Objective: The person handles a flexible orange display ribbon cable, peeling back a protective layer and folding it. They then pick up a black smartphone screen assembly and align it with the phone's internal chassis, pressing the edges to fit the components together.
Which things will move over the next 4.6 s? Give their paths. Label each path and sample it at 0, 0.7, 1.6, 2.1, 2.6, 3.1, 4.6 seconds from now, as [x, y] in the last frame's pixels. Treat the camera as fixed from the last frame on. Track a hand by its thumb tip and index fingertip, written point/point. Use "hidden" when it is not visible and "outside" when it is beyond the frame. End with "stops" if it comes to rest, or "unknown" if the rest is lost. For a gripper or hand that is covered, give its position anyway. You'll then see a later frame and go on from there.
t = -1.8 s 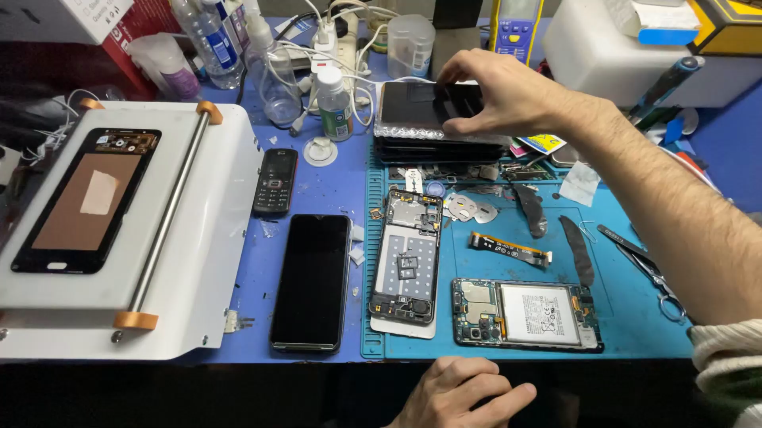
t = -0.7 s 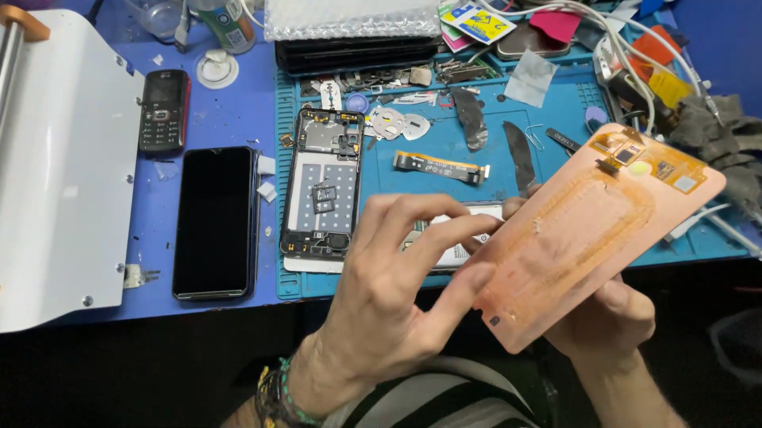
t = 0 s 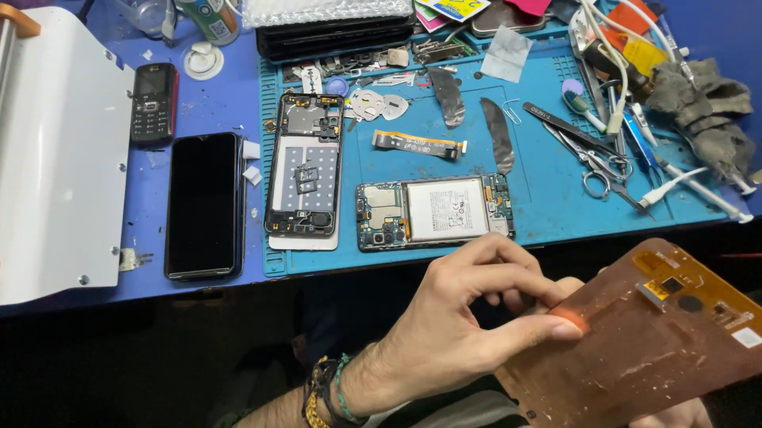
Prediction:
copper-backed phone display panel: [637, 345] [631, 293] [557, 300] [646, 281] [594, 197] [579, 215] [523, 219]
black and orange ribbon cable: [419, 145] [419, 145] [419, 145] [419, 145] [465, 152] [462, 139] [464, 169]
left hand: [562, 333]/[560, 306] [336, 322]/[313, 351] [472, 289]/[464, 220] [386, 196]/[381, 158] [456, 162]/[453, 139] [460, 149]/[463, 129] [485, 172]/[497, 167]
right hand: [753, 348]/[640, 227] [673, 361]/[600, 237] [577, 349]/[535, 233] [649, 255]/[584, 258] [634, 199]/[569, 155] [597, 213]/[562, 156] [492, 274]/[519, 166]

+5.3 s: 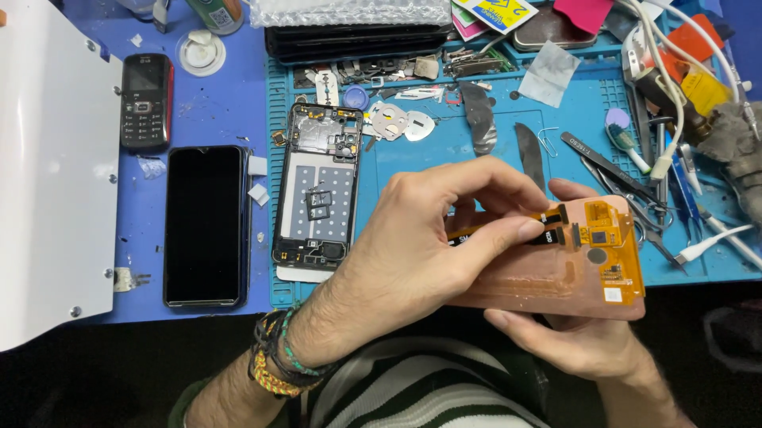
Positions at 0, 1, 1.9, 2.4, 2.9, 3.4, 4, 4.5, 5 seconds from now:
copper-backed phone display panel: [548, 267] [540, 258] [547, 243] [493, 308] [474, 283] [561, 151] [671, 164] [607, 204] [590, 179]
black and orange ribbon cable: [506, 228] [482, 202] [510, 236] [505, 286] [489, 259] [402, 240] [452, 263] [469, 212] [449, 216]
left hand: [526, 233]/[539, 216] [486, 219]/[482, 172] [526, 235]/[506, 179] [507, 294]/[520, 219] [489, 272]/[508, 204] [435, 255]/[419, 217] [470, 265]/[477, 227] [476, 223]/[470, 117] [463, 219]/[459, 202]
right hand: [503, 316]/[567, 188] [598, 285]/[543, 208] [647, 296]/[541, 175] [557, 355]/[568, 181] [523, 327]/[548, 145] [577, 238]/[685, 136] [690, 291]/[553, 175] [624, 301]/[564, 195] [584, 294]/[597, 176]

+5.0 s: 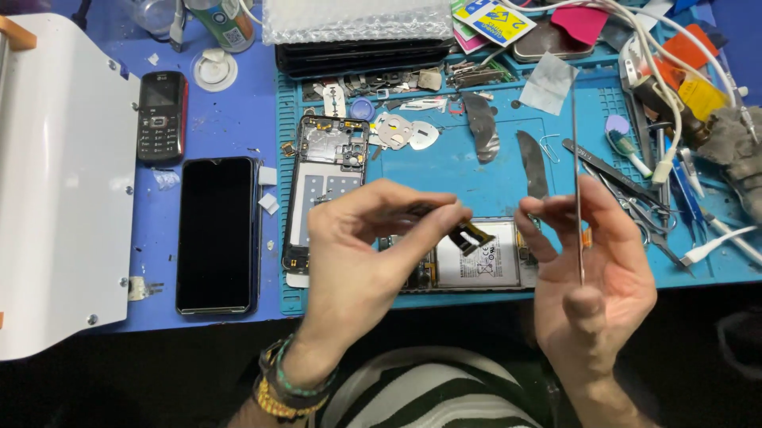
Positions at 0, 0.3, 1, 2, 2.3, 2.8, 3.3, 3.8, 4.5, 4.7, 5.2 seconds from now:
copper-backed phone display panel: [577, 184] [538, 167] [476, 167] [512, 159] [537, 131] [539, 135] [536, 129] [539, 125] stops
black and orange ribbon cable: [446, 222] [508, 266] [494, 199] [575, 150] [587, 149] [587, 147] [572, 155] [575, 153] [589, 161] [590, 166] [585, 171]
left hand: [459, 224]/[454, 208] [523, 285]/[516, 270] [521, 204]/[525, 195] [519, 170]/[489, 74] [534, 250]/[534, 207] [521, 256]/[525, 232] [516, 247]/[519, 225] [521, 250]/[516, 229] [523, 250]/[520, 232] [518, 239]/[513, 228] [514, 238]/[515, 225]
right hand: [575, 292]/[586, 182] [527, 259]/[666, 171] [501, 306]/[586, 196] [557, 206]/[570, 196] [574, 197]/[585, 189] [580, 198]/[586, 194] [560, 210]/[572, 216] [557, 214]/[571, 218] [551, 219]/[576, 219] [551, 220]/[576, 220] [564, 216]/[576, 222]

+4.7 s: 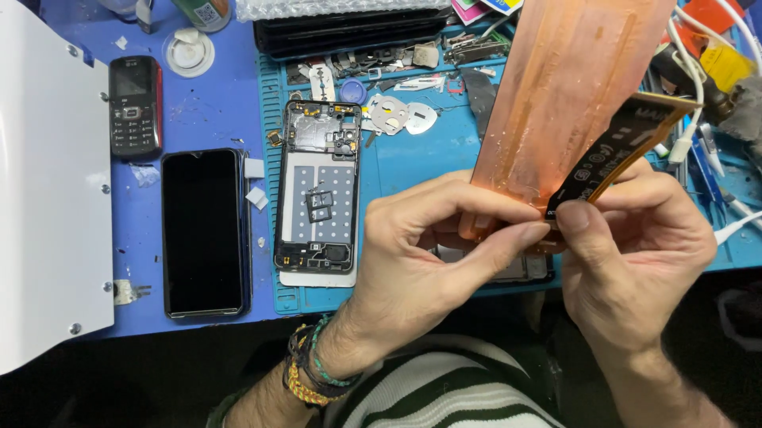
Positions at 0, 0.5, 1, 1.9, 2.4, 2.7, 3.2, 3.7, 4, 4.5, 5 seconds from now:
copper-backed phone display panel: [566, 101] [565, 102] [566, 103] [566, 102] [561, 106] [558, 106] [552, 110] [561, 93] [565, 93] [561, 92] [560, 88]
black and orange ribbon cable: [616, 152] [609, 158] [613, 132] [573, 182] [604, 156] [593, 162] [590, 147] [588, 145] [592, 144] stops
left hand: [533, 241]/[528, 229] [528, 240]/[530, 225] [530, 245]/[532, 231] [523, 239]/[526, 228] [517, 241]/[527, 230] [521, 240]/[530, 229] [531, 243]/[523, 121] [541, 195]/[546, 213] [545, 185]/[532, 210] [541, 187]/[518, 213] [549, 178]/[534, 203]
right hand: [567, 214]/[597, 214] [583, 209]/[598, 216] [581, 205]/[590, 217] [559, 209]/[597, 208] [565, 207]/[587, 203] [563, 203]/[591, 204] [563, 194]/[592, 190] [560, 192]/[590, 188] [566, 193]/[592, 186] stops

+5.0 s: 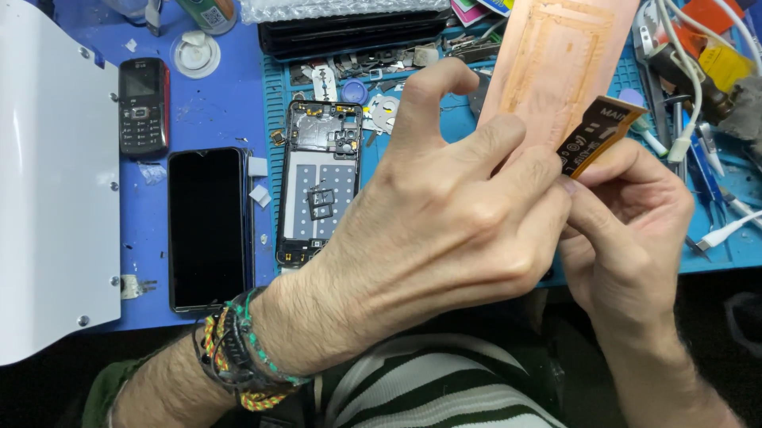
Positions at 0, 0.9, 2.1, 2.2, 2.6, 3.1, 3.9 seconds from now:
copper-backed phone display panel: [554, 89] [531, 118] [532, 98] [533, 98] [518, 123] [516, 105] [508, 155]
black and orange ribbon cable: [592, 143] [578, 142] [583, 130] [584, 128] [589, 128] [578, 130] [559, 169]
left hand: [542, 176]/[528, 201] [503, 184]/[508, 186] [549, 178]/[545, 195] [548, 179]/[546, 195] [527, 185]/[534, 212] [526, 186]/[533, 221] [490, 191]/[492, 180]
right hand: [563, 192]/[583, 187] [564, 192]/[584, 190] [565, 195]/[578, 189] [565, 193]/[576, 188] [568, 190]/[581, 188] [560, 193]/[572, 191] [558, 217]/[572, 207]

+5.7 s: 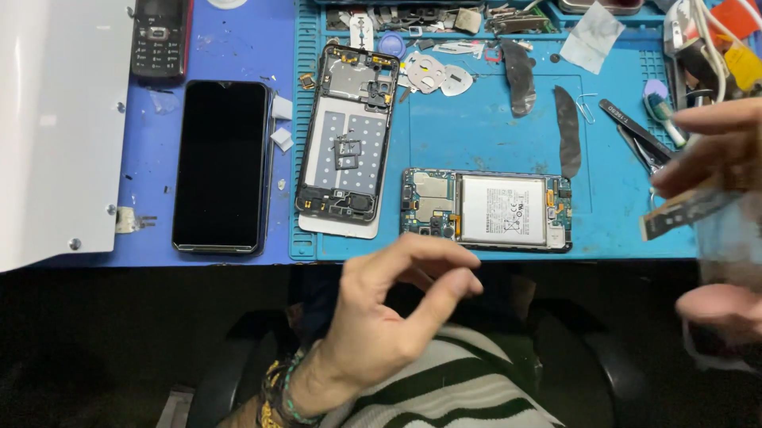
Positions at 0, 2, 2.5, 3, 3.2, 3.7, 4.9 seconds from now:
copper-backed phone display panel: [729, 256] hidden hidden [640, 246] [668, 245] [610, 218] [598, 217]
black and orange ribbon cable: [691, 210] [587, 119] [588, 118] [600, 183] [572, 202] [503, 210] [510, 200]
left hand: [466, 287]/[469, 268] [546, 176]/[558, 107] [555, 151]/[570, 96] [507, 204]/[516, 162] [494, 214]/[501, 177] [452, 228]/[465, 191] [458, 236]/[437, 206]

